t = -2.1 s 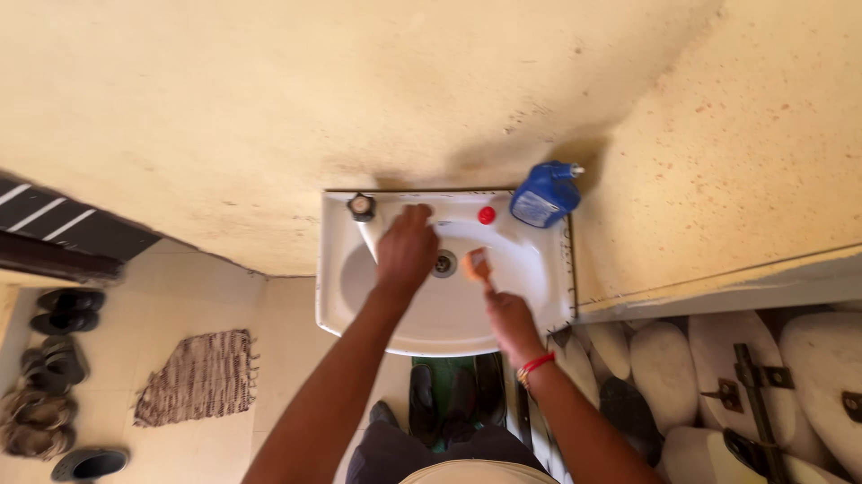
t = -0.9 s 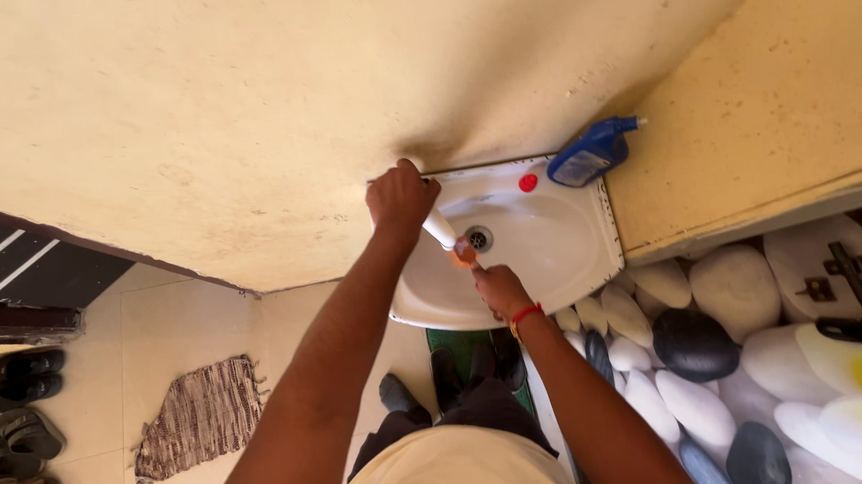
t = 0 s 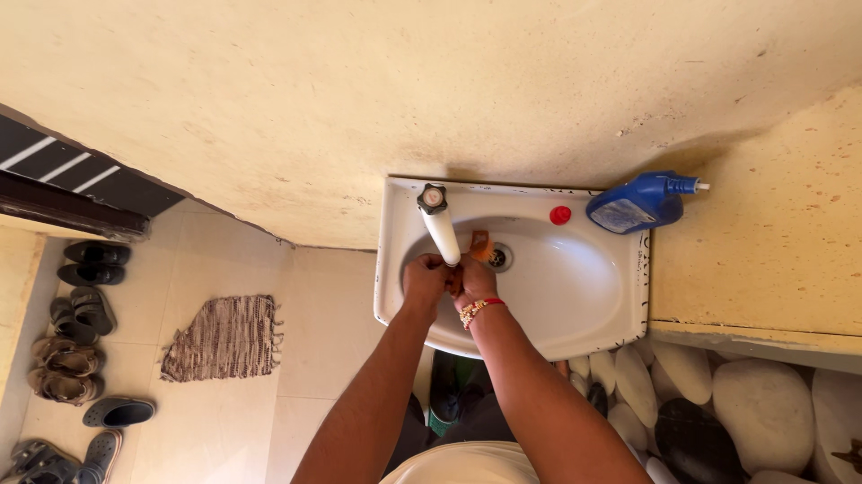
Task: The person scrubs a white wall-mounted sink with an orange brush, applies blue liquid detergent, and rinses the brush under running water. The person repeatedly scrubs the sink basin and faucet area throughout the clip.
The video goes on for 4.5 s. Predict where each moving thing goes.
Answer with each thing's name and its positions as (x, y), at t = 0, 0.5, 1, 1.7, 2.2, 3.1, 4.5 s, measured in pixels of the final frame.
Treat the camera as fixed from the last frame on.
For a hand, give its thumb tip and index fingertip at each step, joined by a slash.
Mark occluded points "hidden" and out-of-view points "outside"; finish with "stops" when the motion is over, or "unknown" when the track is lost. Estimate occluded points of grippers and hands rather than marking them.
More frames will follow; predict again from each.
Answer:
orange scrub brush: (478, 251) (484, 251) (464, 267) (442, 278) (452, 271) (430, 271) (447, 272)
left hand: (452, 265)/(450, 263) (460, 264)/(454, 265) (444, 263)/(445, 260) (432, 275)/(437, 283) (427, 270)/(435, 274) (412, 267)/(420, 270) (416, 275)/(429, 273)
right hand: (456, 253)/(459, 259) (469, 248)/(459, 257) (463, 252)/(464, 248) (451, 245)/(441, 256) (495, 244)/(470, 249) (502, 194)/(478, 203) (470, 203)/(456, 218)

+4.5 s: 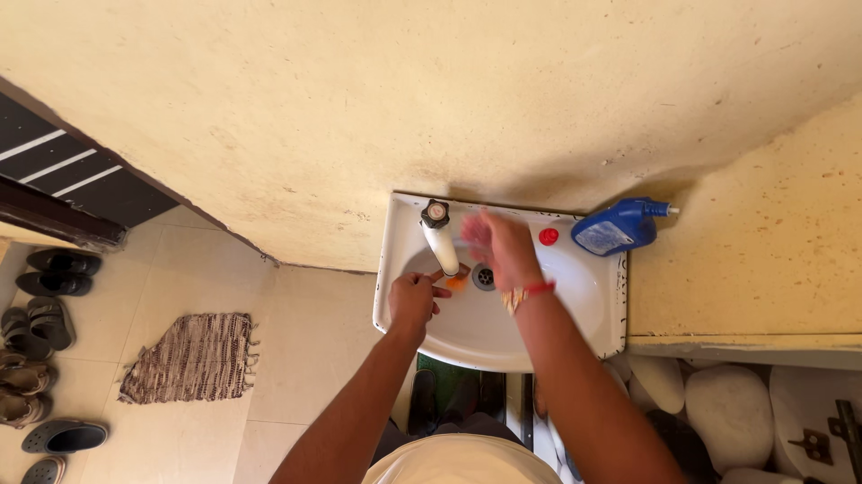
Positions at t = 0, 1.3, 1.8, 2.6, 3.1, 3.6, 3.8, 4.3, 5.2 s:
orange scrub brush: (454, 278) (446, 285) (447, 287) (452, 286) (470, 281) (502, 235) (479, 243) (410, 262) (398, 245)
left hand: (425, 279)/(436, 279) (424, 287)/(426, 285) (426, 282)/(431, 282) (423, 286)/(430, 289) (464, 290)/(465, 290) (427, 242)/(423, 230) (428, 234)/(435, 208) (358, 267)/(371, 262) (413, 284)/(402, 284)
right hand: (480, 214)/(467, 227) (493, 263)/(476, 263) (486, 214)/(467, 228) (497, 248)/(476, 251) (494, 275)/(487, 287) (498, 264)/(485, 282) (492, 266)/(488, 292) (425, 284)/(416, 315) (411, 264)/(396, 286)

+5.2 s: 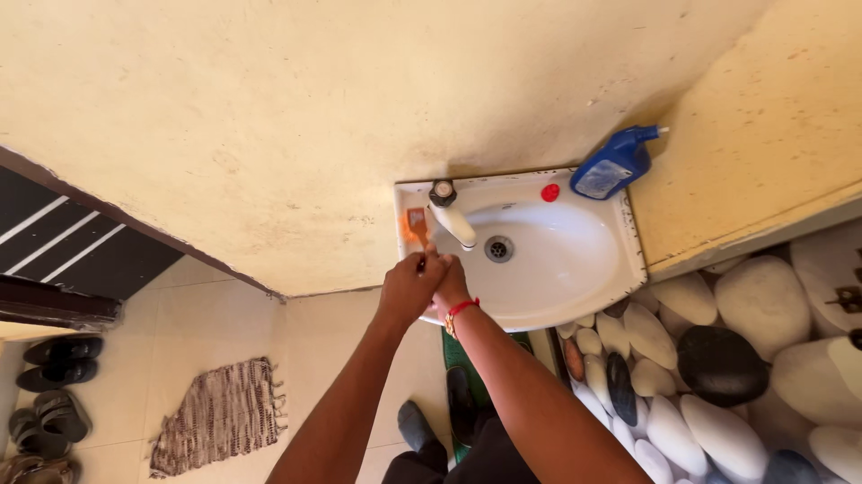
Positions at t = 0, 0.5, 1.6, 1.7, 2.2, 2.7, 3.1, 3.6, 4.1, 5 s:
orange scrub brush: (416, 226) (416, 201) (413, 233) (421, 227) (412, 224) (438, 282) (501, 255) (476, 255) (462, 259) (439, 292)
left hand: (443, 255)/(429, 262) (433, 232)/(425, 242) (437, 256)/(428, 271) (439, 255)/(428, 268) (430, 252)/(423, 275) (479, 302)/(467, 325) (478, 259)/(482, 261) (440, 245)/(432, 238) (454, 191)/(431, 195) (392, 233)/(394, 217)
right hand: (431, 243)/(422, 268) (426, 225)/(416, 237) (420, 253)/(419, 272) (418, 254)/(415, 269) (419, 244)/(415, 270) (457, 300)/(464, 325) (513, 266)/(521, 290) (485, 260)/(498, 285) (475, 256)/(498, 285) (456, 300)/(473, 324)

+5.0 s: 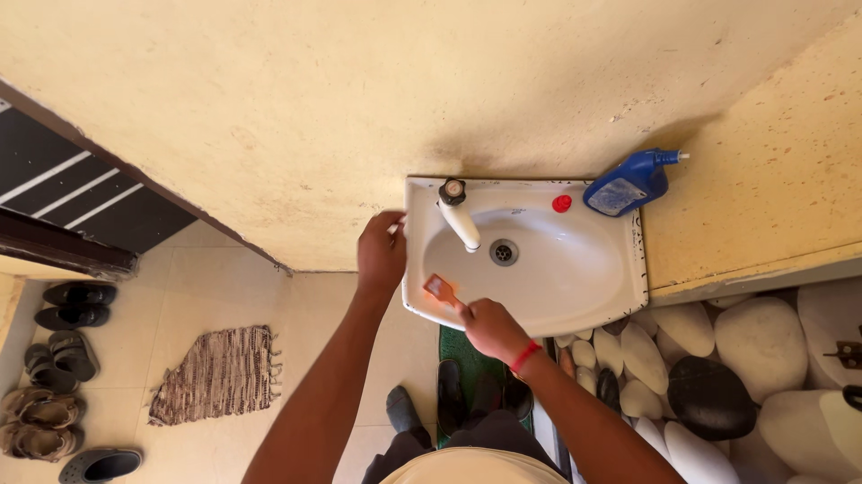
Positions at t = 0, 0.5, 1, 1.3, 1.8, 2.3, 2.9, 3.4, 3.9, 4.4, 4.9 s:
orange scrub brush: (442, 292) (429, 275) (451, 287) (566, 272) (481, 243) (546, 250) (509, 271) (497, 234) (499, 207) (535, 207) (522, 204)
left hand: (401, 228)/(406, 213) (398, 256)/(403, 250) (429, 248)/(429, 240) (456, 211)/(438, 187) (466, 198)/(438, 188) (466, 202)/(437, 189) (469, 195)/(444, 186) (471, 189)/(443, 192) (467, 191)/(443, 193) (472, 193)/(447, 191) (467, 194)/(438, 177)
right hand: (458, 302)/(472, 328) (441, 287)/(454, 313) (469, 294)/(483, 319) (555, 273)/(572, 279) (493, 261)/(497, 270) (551, 257)/(565, 265) (514, 278)/(526, 289) (509, 256)/(506, 274) (517, 229)/(507, 239) (535, 225)/(528, 239) (526, 224)/(519, 233)

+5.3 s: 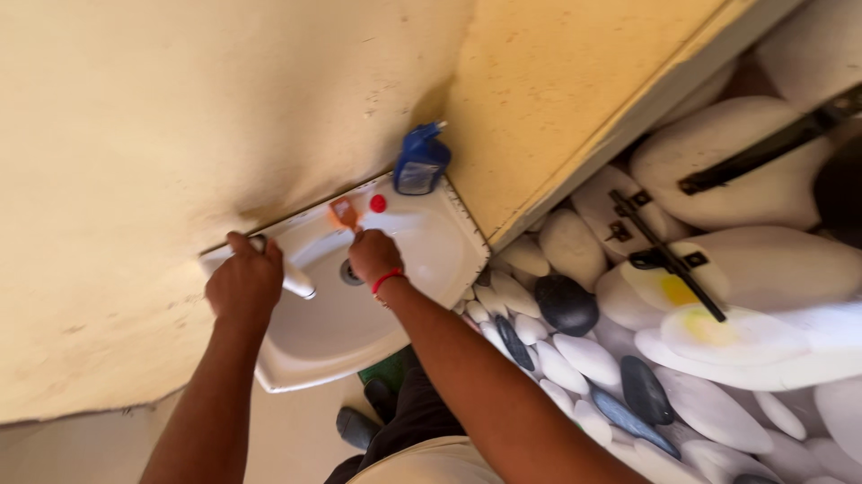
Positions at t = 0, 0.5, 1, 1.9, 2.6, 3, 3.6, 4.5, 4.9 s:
orange scrub brush: (345, 215) (349, 215) (330, 224) (293, 236) (293, 240) (378, 211) (331, 235) (347, 307) (312, 299)
left hand: (270, 244)/(230, 244) (276, 240)/(242, 248) (269, 250)/(238, 250) (264, 256)/(238, 237) (264, 250)/(246, 245) (263, 255)/(246, 246) (263, 254)/(244, 250) (269, 267)/(240, 242) (280, 289)/(257, 261)
right hand: (353, 232)/(356, 250) (358, 227)/(362, 248) (345, 250)/(349, 257) (313, 238)/(325, 260) (313, 253)/(323, 274) (387, 226)/(391, 243) (352, 250)/(358, 265) (357, 303)/(378, 313) (327, 298)/(350, 312)

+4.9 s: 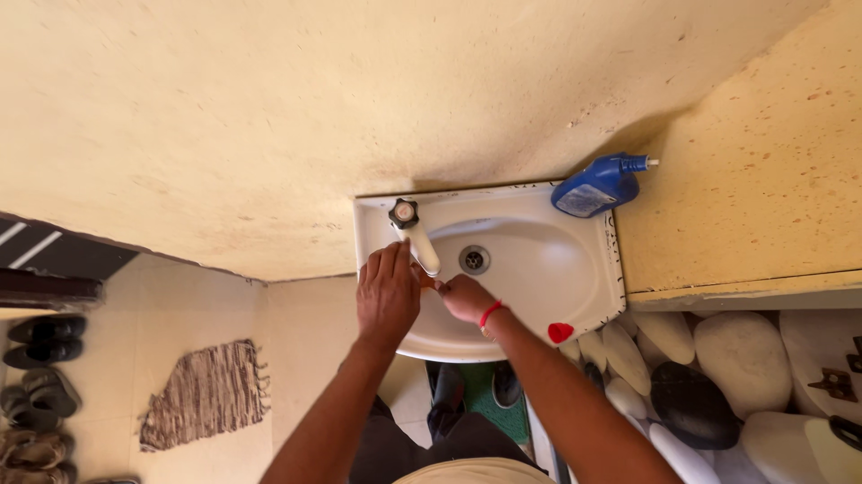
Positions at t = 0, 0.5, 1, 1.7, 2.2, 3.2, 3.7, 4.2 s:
orange scrub brush: (424, 278) (478, 257) (493, 264) (491, 257) (516, 244) (508, 258) (518, 252) (514, 246)
small red bottle cap: (559, 332) (559, 332) (559, 332) (559, 332) (559, 332) (560, 328) (498, 279) hidden
left hand: (413, 272)/(403, 238) (422, 277)/(428, 246) (421, 266)/(425, 245) (414, 265)/(418, 263) (418, 271)/(421, 245) (566, 336)/(546, 315) (546, 312)/(535, 305) (472, 274)/(466, 253)
right hand: (439, 283)/(455, 305) (486, 260)/(495, 272) (503, 267)/(515, 272) (494, 280)/(509, 290) (533, 256)/(541, 266) (521, 259)/(538, 280) (534, 257)/(547, 277) (532, 250)/(544, 268)

